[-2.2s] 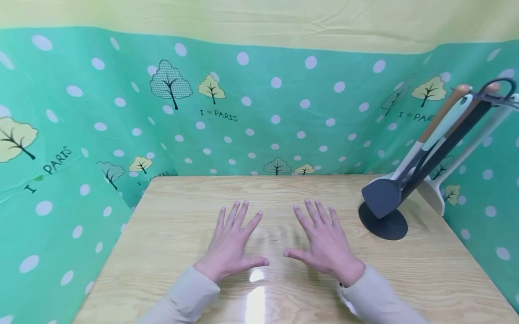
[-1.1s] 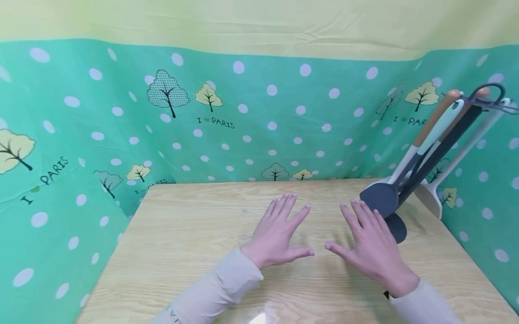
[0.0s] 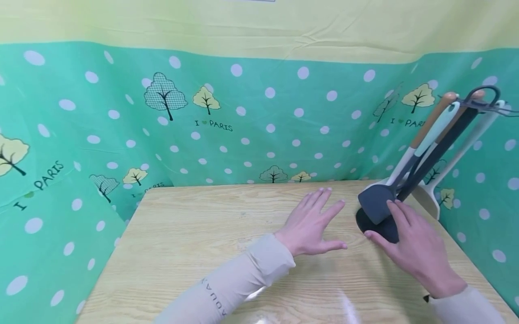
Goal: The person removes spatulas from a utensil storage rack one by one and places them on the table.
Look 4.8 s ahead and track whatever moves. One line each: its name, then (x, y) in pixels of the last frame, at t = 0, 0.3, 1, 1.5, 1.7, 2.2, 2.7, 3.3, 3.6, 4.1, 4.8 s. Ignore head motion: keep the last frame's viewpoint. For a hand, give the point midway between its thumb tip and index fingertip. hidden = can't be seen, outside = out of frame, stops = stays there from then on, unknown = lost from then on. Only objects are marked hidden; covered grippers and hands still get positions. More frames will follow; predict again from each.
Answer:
left hand: (344, 224) (351, 224) (371, 209) (386, 199) (393, 195) (402, 193) (397, 194) (400, 189) (399, 191) (396, 188) (395, 188)
right hand: (377, 220) (382, 218) (399, 205) (406, 198) (408, 195) (415, 192) (406, 192) stops

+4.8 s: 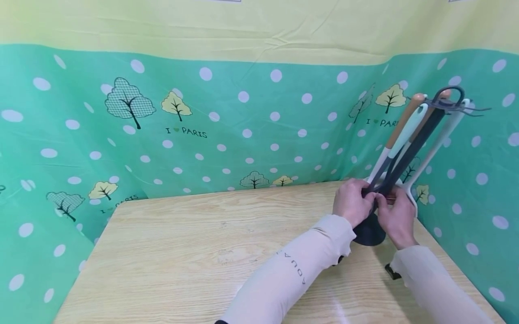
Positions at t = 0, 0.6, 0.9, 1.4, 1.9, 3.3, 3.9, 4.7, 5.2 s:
black utensil rack with hanging utensils: (403, 166) (402, 165) (399, 166) (395, 165) (392, 165) (381, 166) (377, 167) (370, 167) (364, 166)
dark spatula with mint handle: (385, 167) (384, 166) (381, 167) (377, 166) (374, 167) (364, 168) (359, 169) (353, 169) (347, 169)
left hand: (372, 190) (369, 189) (367, 189) (363, 191) (361, 192) (351, 193) (347, 194) (342, 195) (336, 195)
right hand: (384, 193) (383, 193) (381, 193) (378, 194) (375, 194) (365, 194) (361, 196) (354, 196) (349, 196)

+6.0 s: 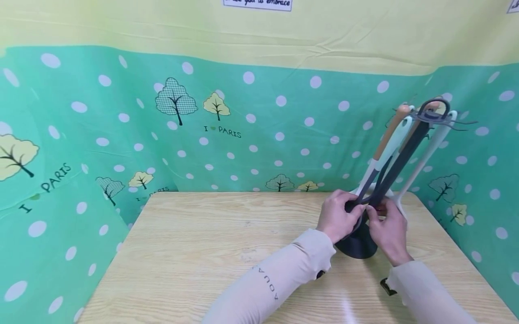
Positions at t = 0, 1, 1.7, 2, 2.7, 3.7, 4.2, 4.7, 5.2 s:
black utensil rack with hanging utensils: (392, 176) (383, 176) (377, 176) (374, 176) (368, 175) (360, 176) (357, 175) (352, 175) (348, 175)
dark spatula with mint handle: (373, 177) (365, 177) (359, 177) (356, 177) (349, 178) (342, 177) (338, 178) (334, 178) (329, 178)
left hand: (360, 202) (353, 201) (347, 201) (344, 202) (338, 202) (331, 203) (328, 203) (324, 203) (320, 203)
right hand: (372, 206) (365, 204) (359, 205) (356, 205) (351, 205) (344, 205) (340, 205) (336, 206) (332, 206)

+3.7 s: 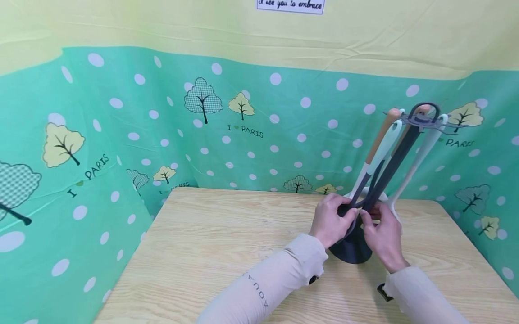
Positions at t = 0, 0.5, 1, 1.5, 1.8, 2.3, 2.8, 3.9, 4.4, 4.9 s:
black utensil rack with hanging utensils: (384, 180) (381, 179) (376, 179) (372, 179) (369, 179) (364, 178) (358, 179) (354, 178) stops
dark spatula with mint handle: (366, 181) (362, 181) (357, 181) (352, 181) (350, 181) (346, 181) (340, 181) (336, 180) stops
left hand: (353, 206) (350, 206) (346, 206) (342, 205) (340, 205) (336, 206) (331, 205) (327, 204) (328, 199) (329, 197)
right hand: (366, 209) (362, 209) (358, 209) (354, 210) (351, 209) (347, 209) (342, 209) (338, 210) stops

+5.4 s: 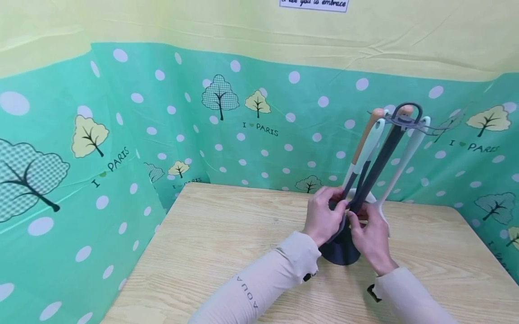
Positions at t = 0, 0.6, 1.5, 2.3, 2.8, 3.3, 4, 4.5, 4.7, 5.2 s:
dark spatula with mint handle: (352, 180) (350, 179) (318, 189) (289, 202) (273, 206) (248, 206) (216, 205) (203, 208) (199, 211) (187, 216)
left hand: (345, 197) (347, 194) (317, 205) (288, 218) (271, 222) (246, 220) (213, 217) (198, 220) (193, 220) (180, 226)

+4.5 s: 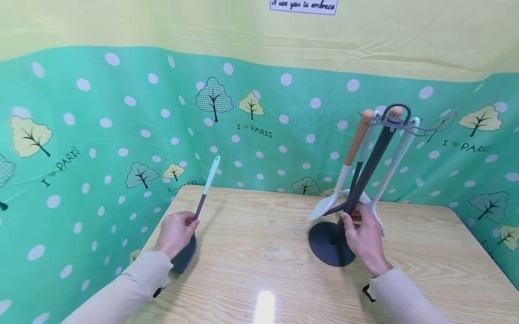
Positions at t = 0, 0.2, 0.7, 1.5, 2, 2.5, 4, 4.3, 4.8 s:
dark spatula with mint handle: (198, 211) (194, 213) (182, 218) (171, 223) (172, 224) (173, 225) stops
left hand: (193, 222) (188, 222) (175, 228) (159, 228) (161, 227) (163, 228) (205, 231) (217, 236) (240, 244)

